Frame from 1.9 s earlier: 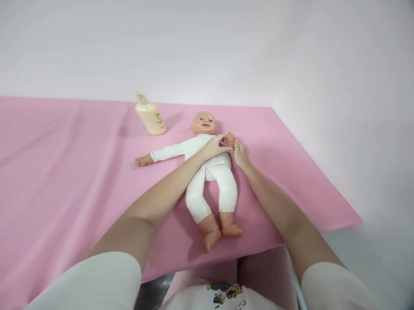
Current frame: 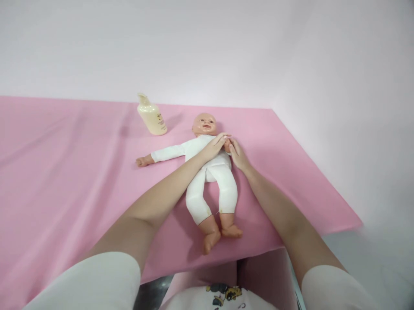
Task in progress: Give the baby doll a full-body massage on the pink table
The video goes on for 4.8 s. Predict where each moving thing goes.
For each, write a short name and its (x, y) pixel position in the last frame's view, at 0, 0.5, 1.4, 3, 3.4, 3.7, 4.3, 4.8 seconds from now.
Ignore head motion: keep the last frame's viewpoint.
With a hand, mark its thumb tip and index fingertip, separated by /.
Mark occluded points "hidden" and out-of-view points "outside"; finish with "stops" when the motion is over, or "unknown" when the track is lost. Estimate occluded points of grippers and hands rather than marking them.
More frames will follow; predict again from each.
left hand: (228, 137)/(231, 139) (229, 148)/(233, 144) (228, 150)/(230, 151) (232, 151)/(235, 146) (227, 142)/(232, 145) (220, 142)/(223, 143) (185, 167)/(184, 159) (166, 163)/(155, 155)
right hand: (228, 145)/(225, 139) (224, 151)/(224, 143) (222, 152)/(225, 148) (225, 152)/(232, 137) (229, 152)/(237, 138) unknown

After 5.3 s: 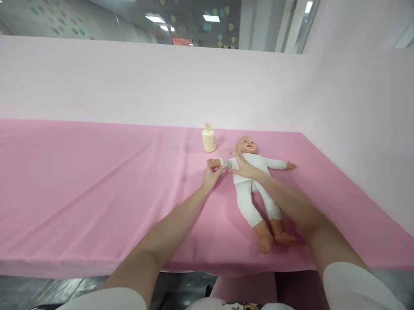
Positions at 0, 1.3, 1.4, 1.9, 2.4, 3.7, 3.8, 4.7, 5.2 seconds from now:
left hand: (223, 167)/(218, 159) (230, 176)/(233, 168) (231, 178)/(233, 168) (236, 181)/(234, 167) (235, 179)/(234, 168) (231, 173)/(234, 168) (231, 173)/(234, 168) unknown
right hand: (230, 170)/(229, 153) (230, 177)/(226, 171) (230, 178)/(226, 171) (228, 178)/(223, 170) (226, 179)/(224, 174) (228, 171)/(222, 169) (228, 170)/(222, 168) stops

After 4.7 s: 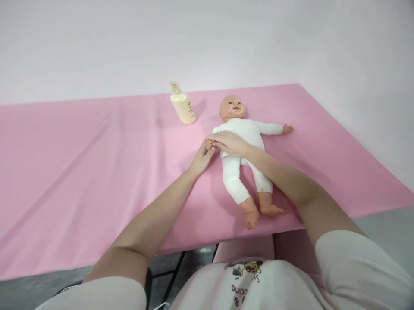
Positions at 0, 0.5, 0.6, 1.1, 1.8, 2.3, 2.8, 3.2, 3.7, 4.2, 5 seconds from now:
right hand: (214, 143)/(204, 143) (215, 144)/(202, 142) (216, 145)/(202, 140) (219, 148)/(210, 143) (217, 152)/(213, 146) (214, 151)/(214, 145) (215, 153)/(215, 146) (215, 152)/(215, 146) (212, 144)/(214, 145) stops

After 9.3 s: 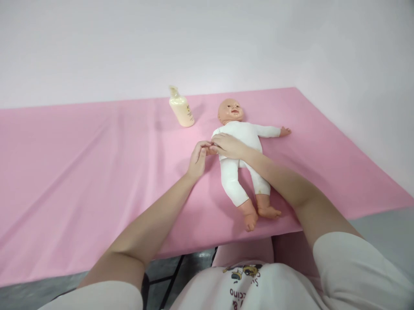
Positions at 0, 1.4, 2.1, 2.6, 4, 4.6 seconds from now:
left hand: (203, 149)/(211, 146) (209, 150)/(211, 147) (214, 153)/(210, 144) (214, 152)/(211, 145) (207, 149)/(211, 145) (213, 152)/(211, 145)
right hand: (210, 149)/(212, 149) (209, 158)/(212, 149) (208, 153)/(213, 149) (211, 147)/(212, 149) (210, 155)/(212, 148) (208, 151)/(213, 149)

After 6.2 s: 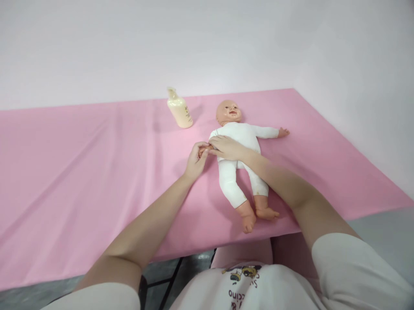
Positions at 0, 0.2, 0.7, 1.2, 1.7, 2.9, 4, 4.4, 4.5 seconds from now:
left hand: (209, 151)/(208, 146) (203, 150)/(209, 147) (208, 151)/(208, 146) (209, 159)/(208, 146) (206, 159)/(208, 146) (209, 157)/(208, 146) (207, 150)/(201, 145) (194, 147)/(190, 144) (193, 147)/(189, 145)
right hand: (209, 151)/(210, 149) (208, 152)/(210, 150) (209, 152)/(210, 149) (210, 147)/(210, 149) (208, 154)/(210, 149) (210, 155)/(210, 149) (212, 153)/(206, 142) (216, 153)/(214, 145) (219, 155)/(216, 149)

